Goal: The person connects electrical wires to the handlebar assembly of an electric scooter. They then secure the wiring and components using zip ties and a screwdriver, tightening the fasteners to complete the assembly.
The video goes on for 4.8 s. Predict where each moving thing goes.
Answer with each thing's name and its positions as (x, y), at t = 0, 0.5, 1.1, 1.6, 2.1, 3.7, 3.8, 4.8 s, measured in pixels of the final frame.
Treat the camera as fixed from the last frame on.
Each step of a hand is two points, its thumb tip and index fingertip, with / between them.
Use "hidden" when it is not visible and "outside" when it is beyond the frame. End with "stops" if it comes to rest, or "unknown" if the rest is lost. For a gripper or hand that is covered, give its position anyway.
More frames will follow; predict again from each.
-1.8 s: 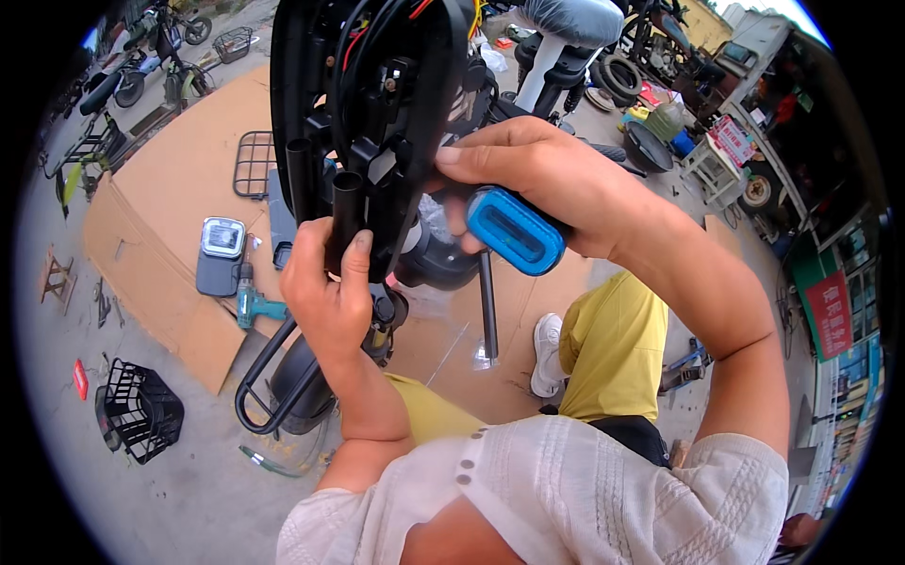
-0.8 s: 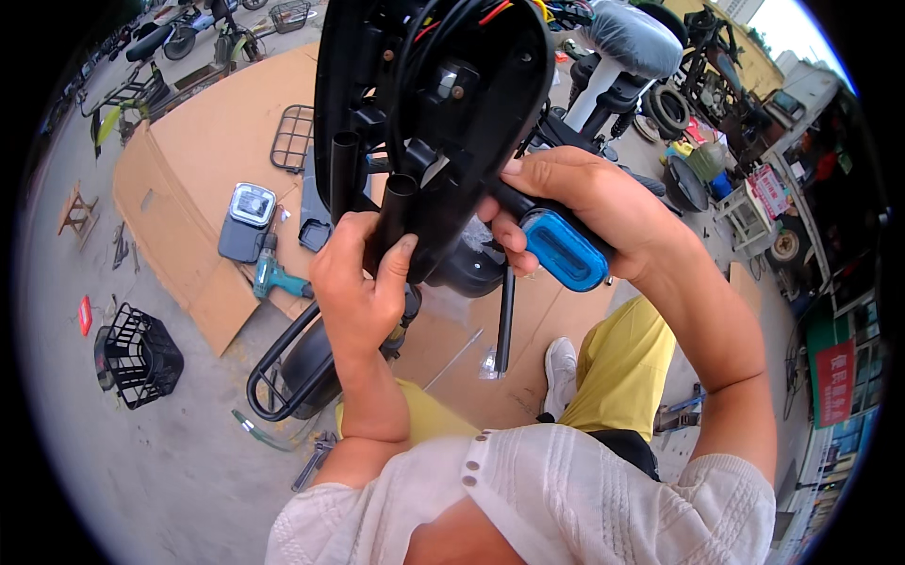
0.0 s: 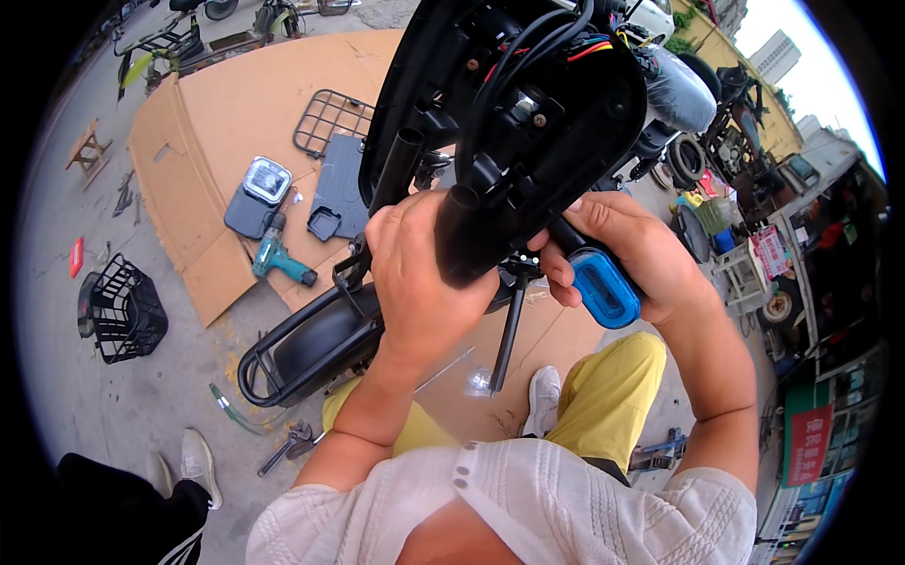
black plastic scooter front panel: (509, 116) (514, 116) (521, 116) (520, 113) (512, 112) (619, 128) (635, 137) (640, 142)
blue and black turn signal: (604, 285) (602, 285) (609, 276) (604, 284) (594, 289) (534, 277) (529, 279) (595, 288)
left hand: (484, 254)/(450, 190) (531, 230)/(399, 116) (489, 200)/(407, 115) (491, 198)/(407, 115) (484, 193)/(402, 115) (443, 180)/(370, 122) (437, 181)/(365, 122) (407, 170)/(350, 119)
right hand: (570, 200)/(539, 243) (575, 198)/(541, 247) (572, 198)/(544, 243) (577, 201)/(546, 244) (565, 205)/(545, 240) (511, 253)/(489, 254) (507, 259)/(489, 252) (504, 215)/(525, 193)

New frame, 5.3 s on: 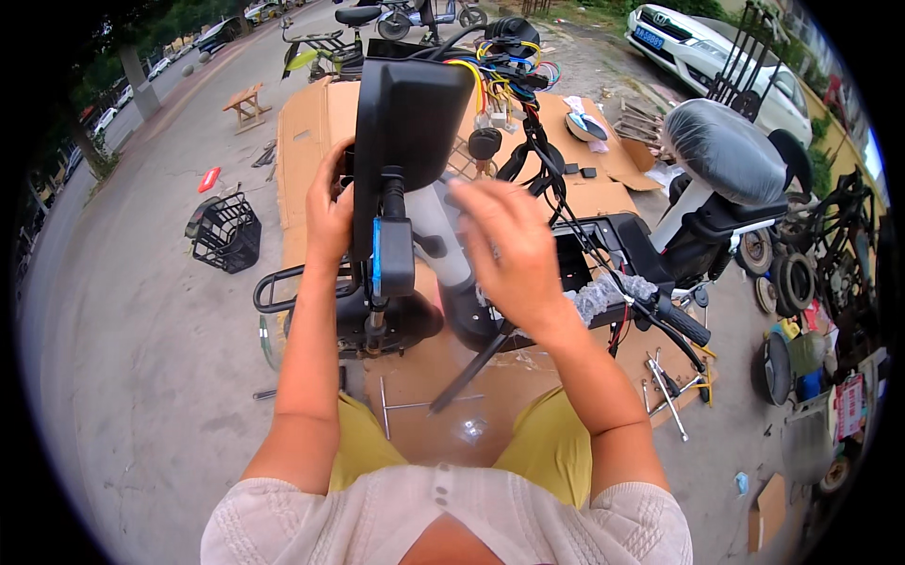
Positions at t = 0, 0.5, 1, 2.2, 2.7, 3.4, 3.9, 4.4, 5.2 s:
black plastic scooter front panel: (407, 124) (373, 167) (410, 143) stops
black key fob with keys: (484, 144) (484, 144) (509, 142) (495, 151) (528, 128) (534, 114) (500, 56) (491, 47) (482, 69)
white connector with red and yellow wires: (482, 120) (482, 120) (482, 120) (482, 120) (503, 112) (512, 114) (496, 13) (499, 26) (497, 58)
left hand: (361, 176)/(353, 142) (365, 178)/(351, 146) (307, 276)/(312, 258) (323, 206)/(337, 179) (485, 101)/(494, 92) (481, 87)/(492, 72) (470, 30)/(471, 26) (471, 28)/(472, 29) (476, 46)/(470, 42)
right hand: (474, 218)/(461, 186) (466, 189)/(466, 167) (518, 162)/(513, 148) (493, 186)/(506, 175) (551, 147)/(522, 123) (532, 85)/(515, 92) (503, 22)/(492, 28) (515, 17)/(485, 3) (487, 25)/(473, 24)

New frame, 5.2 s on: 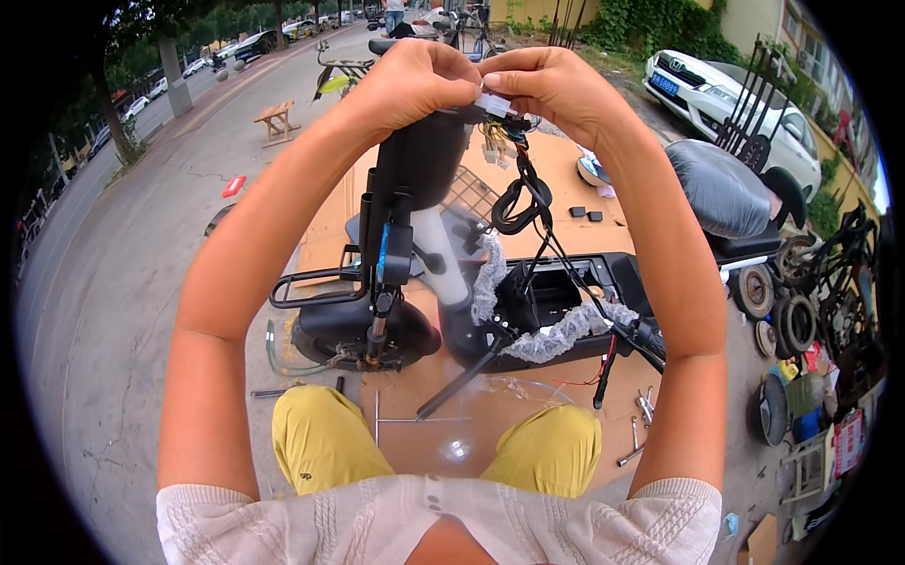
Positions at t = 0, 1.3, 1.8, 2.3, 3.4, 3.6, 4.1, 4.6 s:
black key fob with keys: (478, 113) (477, 113) (475, 113) (488, 108) (477, 113) (452, 120) (427, 145) (426, 155)
white connector with red and yellow wires: (492, 105) (490, 106) (493, 105) (502, 95) (478, 92) (447, 82) (401, 109) (403, 120)
right hand: (485, 77)/(476, 75) (483, 81)/(475, 87) (486, 81)/(485, 85) (489, 72)/(479, 75) (487, 84)/(483, 92) (471, 82)/(464, 89) (441, 112)/(432, 119) (443, 128)/(429, 132)

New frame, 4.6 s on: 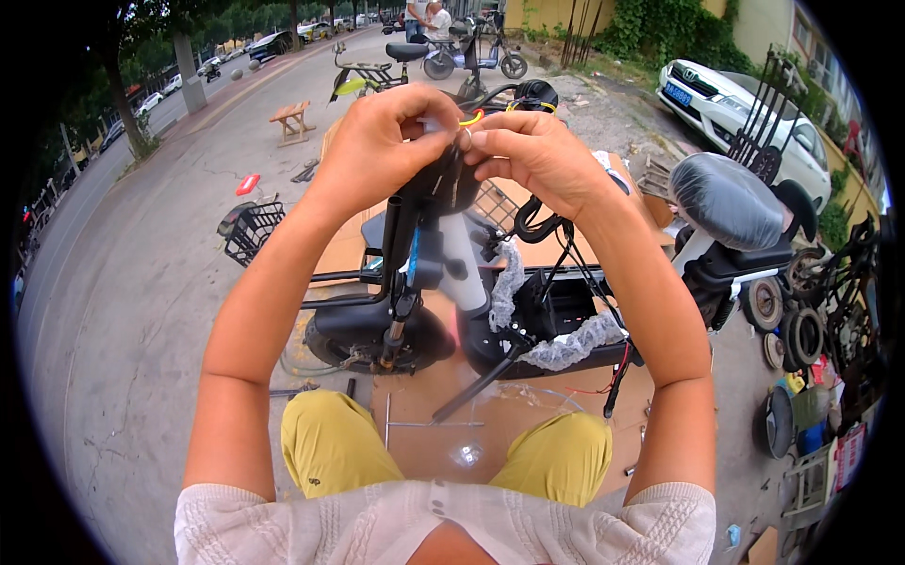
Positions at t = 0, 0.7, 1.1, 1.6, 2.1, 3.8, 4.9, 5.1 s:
black key fob with keys: (455, 161) (466, 148) (471, 138) (473, 135) (472, 136) (469, 141) (459, 137) (463, 136)
white connector with red and yellow wires: (431, 124) (441, 116) (441, 114) (440, 112) (439, 110) (431, 96) (431, 112) (435, 108)
left hand: (441, 136)/(444, 129) (450, 127)/(450, 117) (446, 114)/(460, 107) (461, 115)/(455, 109) (456, 102)/(461, 92) (457, 102)/(453, 96) (462, 109)/(451, 106) (462, 108)/(451, 104)
right hand: (473, 135)/(458, 137) (481, 138)/(486, 133) (497, 117)/(505, 113) (490, 112)/(496, 106) (488, 115)/(479, 115) (473, 113)/(476, 107) (474, 108)/(475, 96) (475, 108)/(469, 85)

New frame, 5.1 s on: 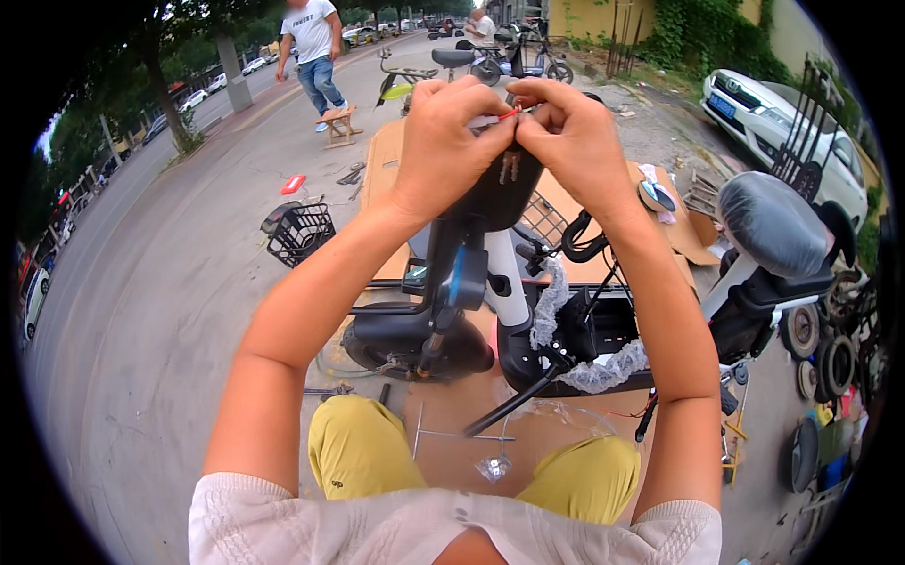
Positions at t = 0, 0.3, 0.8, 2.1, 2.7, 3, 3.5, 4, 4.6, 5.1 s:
black key fob with keys: (512, 151) (510, 145) (505, 137) (527, 148) (550, 151) (555, 155) (555, 151) (543, 146) stops
white connector with red and yellow wires: (484, 121) (475, 114) (467, 112) (486, 132) hidden hidden hidden (507, 126) hidden hidden
left hand: (511, 123)/(500, 118) (499, 118)/(498, 109) (496, 114)/(501, 105) (520, 136)/(516, 127) (538, 139)/(531, 128) (544, 142)/(541, 138) (537, 134)/(529, 126) (531, 126)/(529, 117) stops
right hand: (524, 123)/(518, 98) (522, 109)/(516, 109) (528, 102)/(519, 106) (529, 110)/(538, 119) (548, 116)/(544, 128) (558, 116)/(557, 135) (546, 112)/(554, 124) (541, 106)/(558, 126) (545, 103)/(556, 118) (534, 104)/(544, 118)

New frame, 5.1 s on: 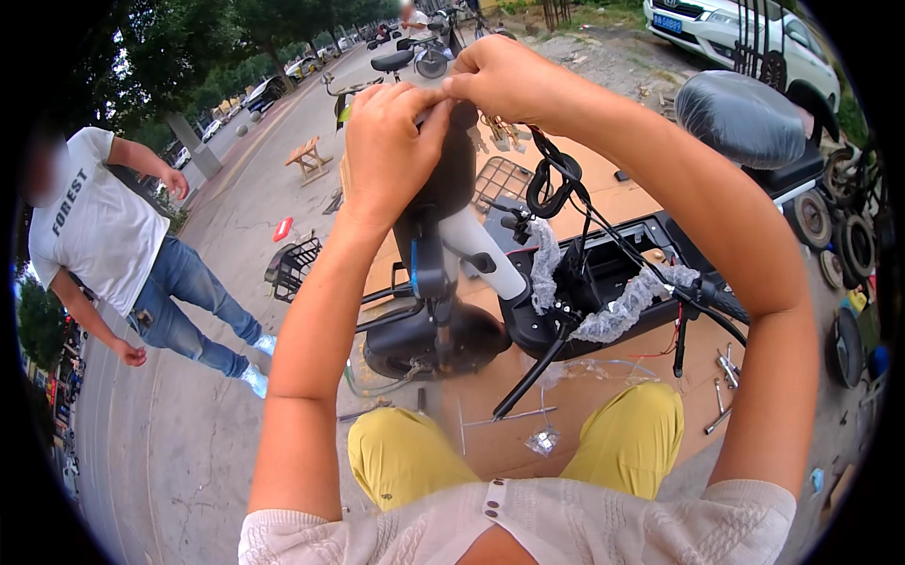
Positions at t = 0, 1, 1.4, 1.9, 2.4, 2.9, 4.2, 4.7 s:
black key fob with keys: (464, 114) (468, 114) (471, 120) (473, 113) (473, 122) (482, 118) (454, 139) (645, 52)
white connector with red and yellow wires: hidden hidden hidden hidden hidden (473, 157) (405, 102) (396, 110)
left hand: (443, 105)/(439, 101) (448, 109)/(446, 104) (451, 111)/(446, 107) (453, 113)/(451, 106) (454, 129)/(456, 117) (454, 157)/(473, 134) (423, 108)/(422, 98) (419, 110)/(419, 103)
right hand: (443, 85)/(460, 94) (448, 82)/(471, 91) (453, 85)/(474, 89) (452, 77)/(476, 74) (457, 93)/(480, 97) (463, 94)/(484, 105) (450, 136)/(453, 113) (666, 44)/(661, 43)

